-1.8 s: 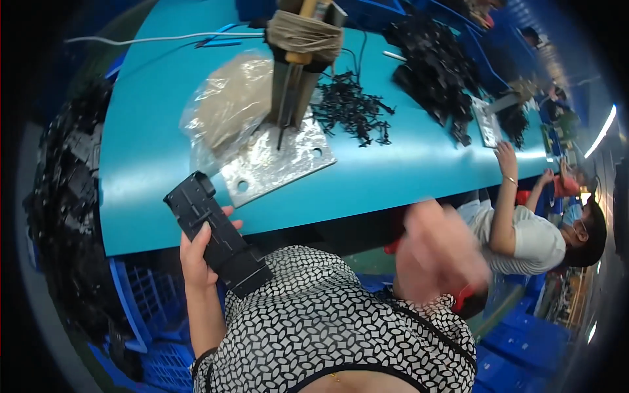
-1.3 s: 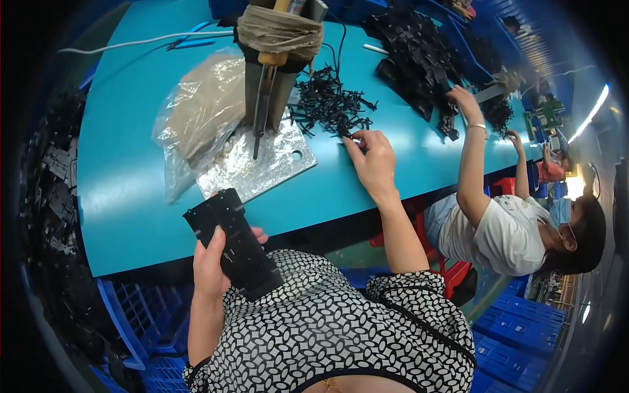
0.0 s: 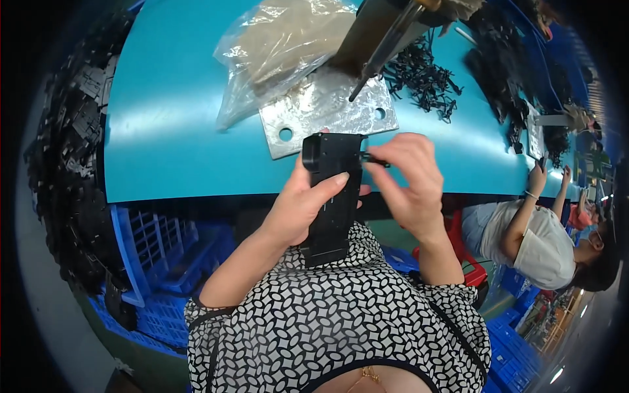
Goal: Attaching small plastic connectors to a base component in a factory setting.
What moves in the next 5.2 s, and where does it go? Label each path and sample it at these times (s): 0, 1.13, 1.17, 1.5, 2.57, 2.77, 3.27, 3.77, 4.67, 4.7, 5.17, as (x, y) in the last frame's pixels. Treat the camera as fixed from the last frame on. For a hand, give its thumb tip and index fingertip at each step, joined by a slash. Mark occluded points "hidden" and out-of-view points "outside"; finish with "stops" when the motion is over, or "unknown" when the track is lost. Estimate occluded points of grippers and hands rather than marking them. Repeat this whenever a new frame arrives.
black plastic toy car chassis: (331, 198) (336, 206) (336, 206) (337, 206) (335, 207) (334, 205) (336, 209) (331, 209) stops
small black plastic connector: (372, 159) (348, 161) (348, 161) (351, 165) (348, 162) (346, 161) (354, 165) (350, 167) (353, 172) (353, 172) (349, 167)
left hand: (346, 177)/(339, 143) (353, 185)/(344, 144) (353, 185)/(344, 145) (353, 184)/(344, 144) (355, 183)/(347, 149) (341, 166)/(347, 152) (335, 162)/(346, 161) (333, 164)/(343, 163) (337, 168)/(345, 166) (337, 169)/(345, 167) (334, 164)/(344, 161)
right hand: (374, 167)/(379, 154) (360, 171)/(359, 159) (360, 171)/(359, 159) (362, 173)/(362, 163) (357, 172)/(356, 160) (362, 171)/(351, 157) (368, 180)/(361, 156) (366, 177)/(362, 163) (366, 182)/(365, 168) (366, 181)/(365, 168) (361, 179)/(357, 162)

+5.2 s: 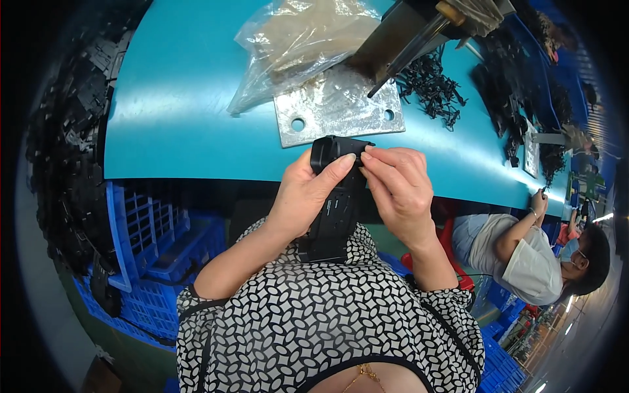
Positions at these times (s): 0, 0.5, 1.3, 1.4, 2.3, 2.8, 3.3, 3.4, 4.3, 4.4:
black plastic toy car chassis: (333, 200) (335, 194) (348, 186) (344, 187) (360, 174) stops
left hand: (346, 156)/(354, 155) (325, 158)/(329, 119) (328, 121)/(342, 130) (329, 119)/(341, 129) (346, 102)/(357, 114) (348, 98)/(360, 110) stops
right hand: (369, 174)/(368, 157) (329, 167)/(348, 131) (395, 142)/(367, 130) (390, 139)/(371, 132) (409, 130)/(394, 132) (412, 128)/(394, 127) (414, 129)/(394, 122) stops

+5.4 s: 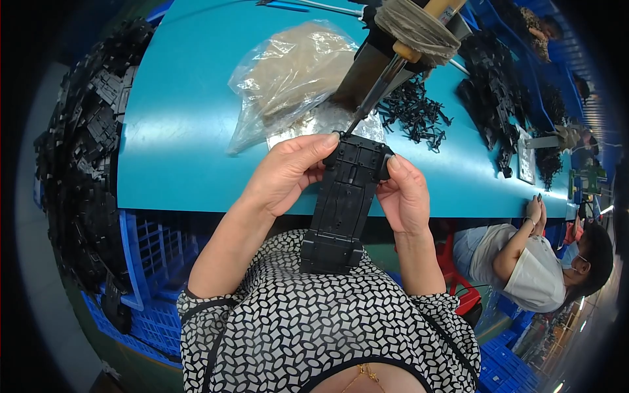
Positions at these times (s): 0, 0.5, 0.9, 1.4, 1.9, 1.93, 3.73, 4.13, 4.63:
black plastic toy car chassis: (344, 202) (344, 202) (339, 203) (318, 199) stops
right hand: (392, 160)/(373, 151) (393, 160)/(374, 151) (389, 160)/(371, 155) (368, 152)/(351, 156) stops

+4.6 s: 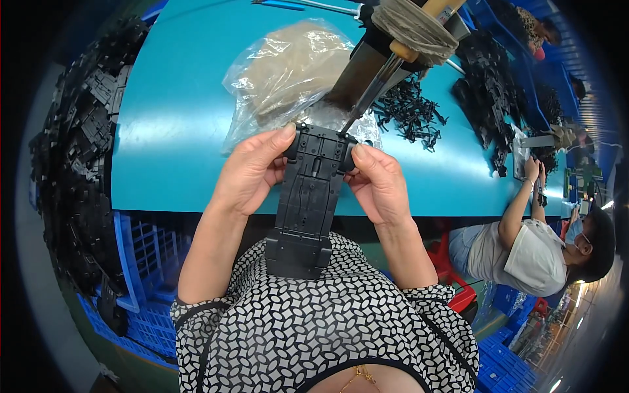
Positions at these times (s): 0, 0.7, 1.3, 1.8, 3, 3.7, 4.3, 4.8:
black plastic toy car chassis: (310, 200) (321, 196) (341, 187) stops
left hand: (288, 126)/(305, 137) (301, 131)/(313, 142) (334, 111)/(342, 126) stops
right hand: (359, 150)/(343, 154) (364, 144)/(350, 148) (399, 138)/(380, 138) (403, 139)/(385, 138) stops

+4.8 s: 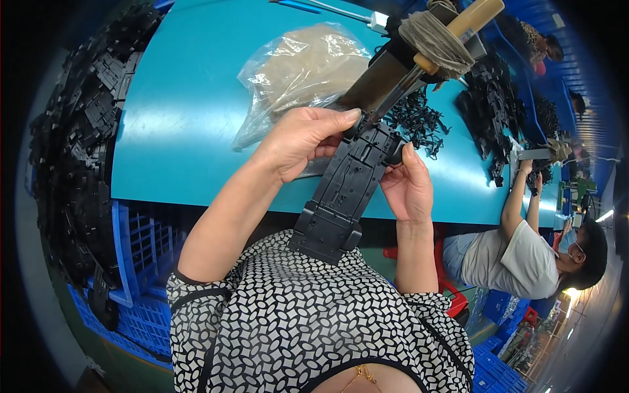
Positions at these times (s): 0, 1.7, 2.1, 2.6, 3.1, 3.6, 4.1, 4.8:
black plastic toy car chassis: (349, 185) (317, 167) (317, 167) (317, 167) (317, 167) (317, 166) (316, 167) (400, 199)
left hand: (355, 111)/(358, 128) (327, 91)/(327, 107) (323, 91)/(325, 108) (322, 93)/(323, 109) (323, 93)/(322, 110) (321, 93)/(325, 108) (322, 93)/(326, 108) (264, 140)/(280, 143)
right hand: (412, 146)/(395, 145) (385, 132)/(369, 131) stops

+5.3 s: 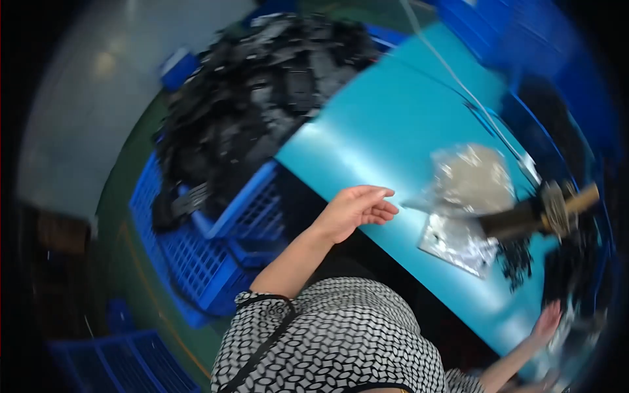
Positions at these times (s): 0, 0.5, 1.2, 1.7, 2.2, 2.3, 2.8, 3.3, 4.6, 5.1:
black plastic toy car chassis: hidden hidden (335, 151) (418, 235) (404, 266) (408, 261) (402, 245) (410, 261) (405, 260) (405, 258)
small black plastic connector: hidden hidden hidden hidden hidden hidden hidden (495, 265) (502, 281) (483, 291)
left hand: (376, 190)/(386, 194) (249, 140)/(242, 129) (311, 133)/(316, 130) (400, 227)/(411, 218) (393, 234)/(417, 234) (395, 225)/(422, 229) (387, 203)/(413, 208) (415, 233)/(434, 240) (410, 224)/(428, 242) (411, 222)/(428, 240)
right hand: (558, 312)/(557, 304) (530, 310)/(528, 303) (518, 313)/(518, 305) (431, 289)/(429, 281) (446, 294)/(452, 278) (447, 299)/(453, 280) (417, 302)/(428, 288) (494, 265)/(498, 263) (520, 296)/(515, 293) (493, 292)/(496, 289)

